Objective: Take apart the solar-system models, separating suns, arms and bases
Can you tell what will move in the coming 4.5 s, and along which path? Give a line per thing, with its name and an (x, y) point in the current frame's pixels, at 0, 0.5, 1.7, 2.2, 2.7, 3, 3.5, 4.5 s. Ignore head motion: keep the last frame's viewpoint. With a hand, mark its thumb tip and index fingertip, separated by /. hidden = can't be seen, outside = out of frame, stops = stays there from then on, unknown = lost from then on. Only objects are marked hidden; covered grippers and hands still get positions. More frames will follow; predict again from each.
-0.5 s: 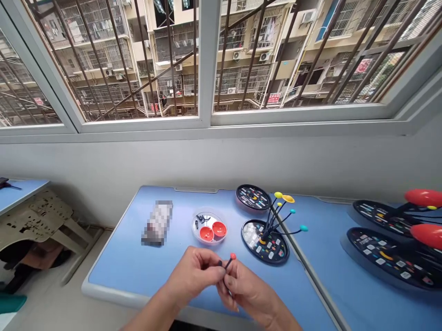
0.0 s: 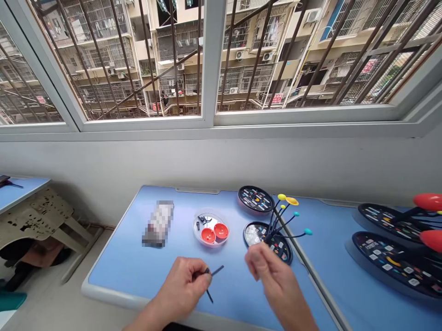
black round printed base: (270, 242) (270, 242) (280, 241) (281, 243) (268, 242) stops
teal planet ball: (308, 232) (308, 232) (308, 232) (313, 212) (283, 250) (249, 248) (263, 246) hidden
curved black planet arm: (291, 236) (291, 236) (299, 235) (302, 222) (278, 264) (252, 268) (251, 263) (200, 273)
left hand: (207, 273)/(201, 284) (200, 215)/(202, 219) (263, 236)/(264, 228) (278, 227)/(280, 225) (262, 272)/(259, 267) (247, 279)/(244, 291) (231, 258)/(231, 263) (205, 274)/(203, 286)
right hand: (249, 250)/(249, 269) (220, 216)/(214, 214) (264, 250)/(257, 252) (263, 249)/(257, 253) (268, 257)/(263, 261) (241, 266)/(240, 277) (250, 257)/(250, 278) unknown

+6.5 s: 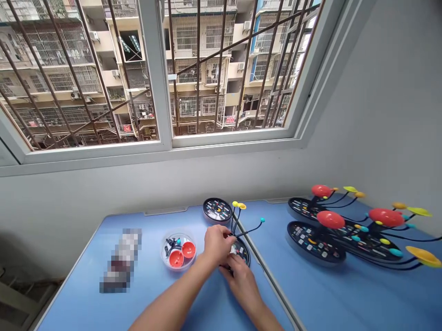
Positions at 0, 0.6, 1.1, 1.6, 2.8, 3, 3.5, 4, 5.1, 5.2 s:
small yellow planet ball: hidden hidden (236, 226) (218, 259) (168, 297) (172, 305) hidden hidden hidden hidden
curved black planet arm: (233, 223) (235, 225) (226, 251) (200, 281) (158, 304) (160, 313) (150, 274) (173, 240) hidden hidden
left hand: (232, 238)/(234, 235) (233, 238)/(236, 238) (217, 266)/(221, 268) (199, 300)/(198, 309) (173, 303)/(174, 319) (175, 310)/outside (157, 276)/(162, 277) (171, 239)/(176, 234) (232, 239)/(234, 236) (231, 234)/(233, 232)
right hand: (224, 267)/(219, 268) (224, 266)/(219, 267) (224, 260)/(219, 261) (200, 276)/(197, 282) (171, 315)/outside (177, 307)/(177, 303) (197, 252)/(196, 255) (186, 240)/(184, 243) (227, 270)/(220, 271) (225, 270)/(221, 273)

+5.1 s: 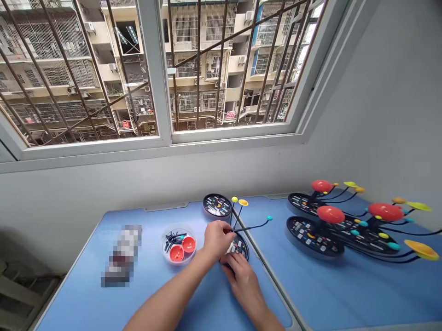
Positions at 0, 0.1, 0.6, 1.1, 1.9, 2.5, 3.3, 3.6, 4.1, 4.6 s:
black round printed base: (235, 247) (233, 246) (213, 251) (213, 251) (213, 251) (213, 251) (213, 251) (229, 246) (237, 246) (224, 247)
blue-green planet ball: (269, 218) (265, 207) (241, 247) (237, 224) (189, 279) hidden hidden (185, 233) stops
long black planet arm: (249, 228) (245, 220) (218, 265) (224, 229) (171, 287) (150, 255) hidden hidden hidden hidden
yellow ringed planet: (243, 202) (243, 202) (243, 202) (243, 202) (243, 202) (243, 202) (243, 202) (243, 202) (254, 198) (234, 202)
long black planet arm: (238, 218) (238, 218) (238, 218) (238, 218) (238, 218) (238, 218) (238, 218) (238, 218) (242, 219) (229, 237)
left hand: (232, 234)/(235, 231) (232, 229)/(233, 227) (211, 287)/(210, 281) (197, 291)/(204, 314) (175, 281)/(175, 294) (151, 255)/(155, 262) (184, 233)/(188, 234) (226, 246)/(223, 237) (228, 238)/(232, 238) (217, 262)/(218, 267)
right hand: (227, 263)/(220, 265) (225, 264)/(221, 266) (217, 254)/(216, 261) (208, 232)/(214, 243) (179, 287)/(182, 284) (190, 254)/(190, 253) (199, 257)/(200, 265) (222, 267)/(217, 266) (229, 261)/(222, 263) (229, 248)/(225, 247)

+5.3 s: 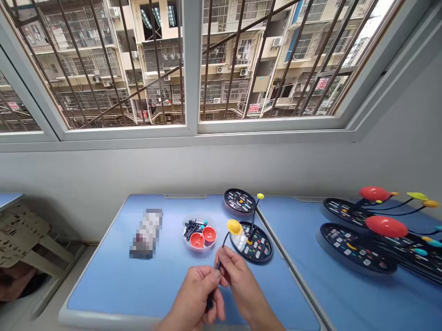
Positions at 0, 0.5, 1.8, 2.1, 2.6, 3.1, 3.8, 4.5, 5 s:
yellow ringed planet: (234, 226) (252, 194) (270, 271) (210, 220) (200, 220) stops
long black planet arm: (222, 253) (239, 205) (167, 262) (195, 220) hidden hidden hidden hidden hidden
large yellow planet ball: (260, 196) (260, 196) (260, 196) (260, 196) (260, 196) (260, 196) (276, 184) (218, 215) (239, 218)
long black planet arm: (253, 216) (253, 216) (253, 216) (253, 216) (253, 216) (253, 216) (264, 210) (210, 252) (231, 245)
left hand: (222, 268)/(226, 284) (240, 291)/(233, 315) (179, 248)/(175, 262) (190, 222)/(193, 226) (191, 221)/(193, 223) (225, 260)/(230, 263) (246, 253)/(249, 260) (221, 264)/(221, 271) (243, 274)/(236, 282)
right hand: (217, 247)/(217, 265) (223, 207)/(229, 221) (242, 257)/(238, 254) (207, 222)/(203, 217) (206, 225)/(203, 215) (254, 249)/(253, 246) (256, 225)/(256, 227) (226, 285)/(225, 286) (225, 245)/(230, 250)

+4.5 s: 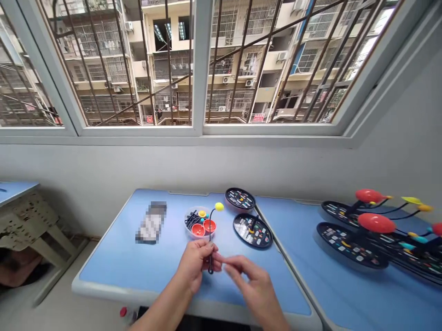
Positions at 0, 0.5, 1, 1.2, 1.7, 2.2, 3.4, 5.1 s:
black round printed base: (253, 231) (253, 231) (253, 231) (253, 231) (253, 231) (253, 231) (251, 230) (232, 296)
large yellow planet ball: (219, 206) (238, 210) (228, 187) (221, 191) (208, 214) (228, 215) (211, 217) (211, 217)
long black planet arm: (210, 237) (230, 235) (214, 201) (205, 200) (193, 228) (182, 229) hidden hidden
left hand: (220, 244)/(220, 252) (239, 250)/(233, 259) (209, 210)/(204, 214) (209, 200)/(206, 208) (202, 218)/(201, 224) (190, 215)/(190, 224) (218, 237)/(223, 232) (222, 293)/(220, 284)
right hand: (224, 262)/(223, 265) (225, 228)/(229, 234) (214, 206)/(215, 213) (204, 207)/(204, 218) (208, 210)/(210, 215) (221, 215)/(222, 215) (253, 223)/(254, 226) unknown

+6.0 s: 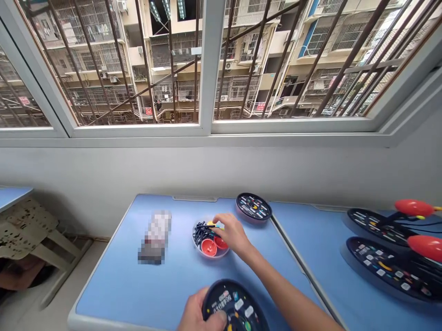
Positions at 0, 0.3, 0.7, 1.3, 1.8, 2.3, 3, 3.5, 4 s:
black round printed base: (221, 272) (212, 256) (215, 234) (211, 236) (212, 237) (214, 243) (239, 223) (257, 199) (255, 199)
right hand: (215, 228)/(214, 227) (226, 226)/(227, 231) (226, 225)/(226, 225) (224, 223)/(222, 226) (222, 224)/(222, 229) (221, 232)/(225, 236) (246, 214)/(253, 226) (268, 197)/(275, 208) (266, 197)/(272, 209)

